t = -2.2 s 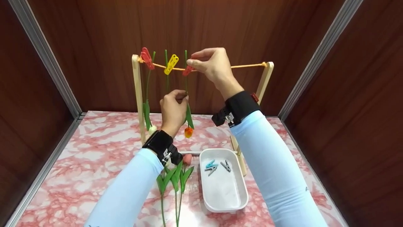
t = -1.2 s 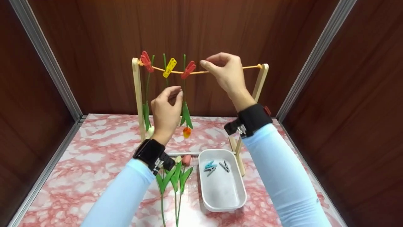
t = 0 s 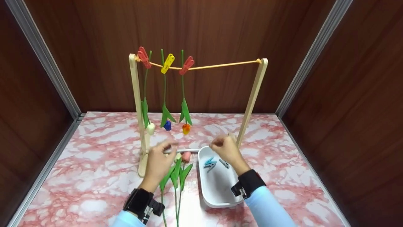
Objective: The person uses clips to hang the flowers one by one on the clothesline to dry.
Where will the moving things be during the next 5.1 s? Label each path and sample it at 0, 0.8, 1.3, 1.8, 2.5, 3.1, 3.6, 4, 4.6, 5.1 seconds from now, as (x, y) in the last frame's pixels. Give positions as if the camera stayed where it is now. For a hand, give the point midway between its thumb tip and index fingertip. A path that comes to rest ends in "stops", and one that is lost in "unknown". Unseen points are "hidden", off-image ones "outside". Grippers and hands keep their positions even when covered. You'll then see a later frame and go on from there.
gray clothespin: (210, 167) hidden hidden (211, 154) (197, 164) (196, 162) (195, 159) (194, 163) (202, 161) (205, 162)
left hand: (181, 144) (189, 171) (189, 177) (192, 172) (201, 163) (200, 164) (199, 162) (198, 163) (179, 165) (170, 187)
right hand: (214, 144) (214, 165) (214, 167) (211, 155) (200, 162) (198, 160) (196, 158) (196, 158) (206, 152) (209, 152)

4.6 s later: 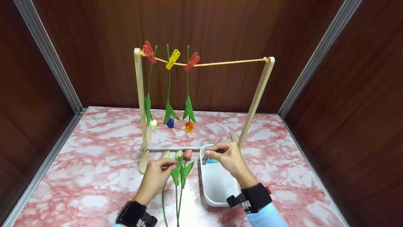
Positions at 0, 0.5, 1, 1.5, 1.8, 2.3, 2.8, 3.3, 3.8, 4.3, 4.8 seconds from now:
gray clothespin: (205, 160) (207, 161) (208, 161) (210, 160) (211, 160) (215, 153) (222, 142) (232, 81) (221, 56) (211, 57) (207, 63)
white tulip: (163, 191) (163, 187) (163, 186) (169, 184) (171, 169) (179, 134) (194, 109) (209, 99) (213, 94) (210, 94) (208, 94)
left hand: (181, 163) (171, 184) (168, 184) (173, 181) (177, 167) (183, 134) (201, 115) (213, 97) (217, 93) (214, 93) (212, 93)
right hand: (208, 150) (212, 151) (212, 150) (214, 150) (215, 150) (220, 144) (227, 133) (240, 73) (227, 44) (216, 45) (210, 51)

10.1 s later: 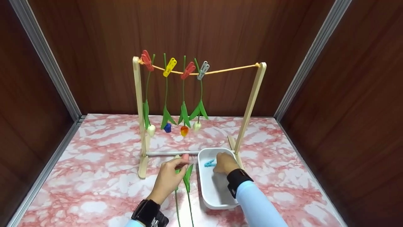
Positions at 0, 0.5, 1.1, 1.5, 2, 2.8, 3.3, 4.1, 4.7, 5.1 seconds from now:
gray clothespin: hidden (220, 149) (204, 147) (200, 151) (197, 151) (198, 148) (203, 143) (212, 138) (213, 145) (214, 147)
left hand: (192, 162) (192, 156) (200, 148) (204, 151) (202, 152) (203, 148) (192, 144) (183, 190) (180, 193) (180, 192)
right hand: (221, 165) (220, 150) (208, 143) (204, 145) (198, 144) (198, 139) (204, 132) (215, 128) (216, 135) (217, 136)

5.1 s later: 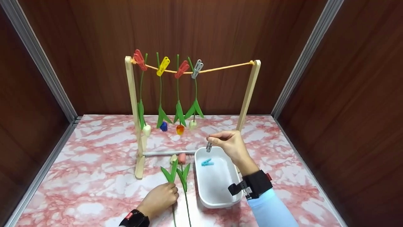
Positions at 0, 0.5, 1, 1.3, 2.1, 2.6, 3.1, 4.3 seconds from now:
gray clothespin: (209, 146) (210, 147) (209, 145) (209, 141) (225, 83) (222, 58) (210, 66) (210, 71)
white tulip: (173, 190) (172, 191) (173, 178) (173, 156) (208, 104) (211, 98) stops
left hand: (177, 192) (177, 193) (178, 177) (180, 156) (214, 100) (216, 96) (217, 95) (216, 93)
right hand: (212, 135) (212, 136) (212, 135) (213, 130) (233, 71) (227, 44) (214, 52) (213, 60)

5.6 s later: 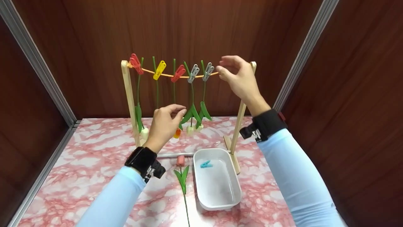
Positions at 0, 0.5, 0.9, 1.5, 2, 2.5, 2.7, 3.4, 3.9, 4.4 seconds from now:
blue clothespin: (206, 165) (206, 165) (206, 165) (206, 165) (204, 168) (196, 161) (195, 164) (195, 164) (197, 169) (211, 158)
left hand: (189, 107) (169, 114) (173, 136) (187, 171) (188, 174) (189, 161) (195, 163) (196, 165) (198, 167) (189, 181)
right hand: (222, 63) (232, 90) (220, 128) (211, 159) (211, 164) (199, 161) (195, 163) (198, 159) (200, 158) (214, 148)

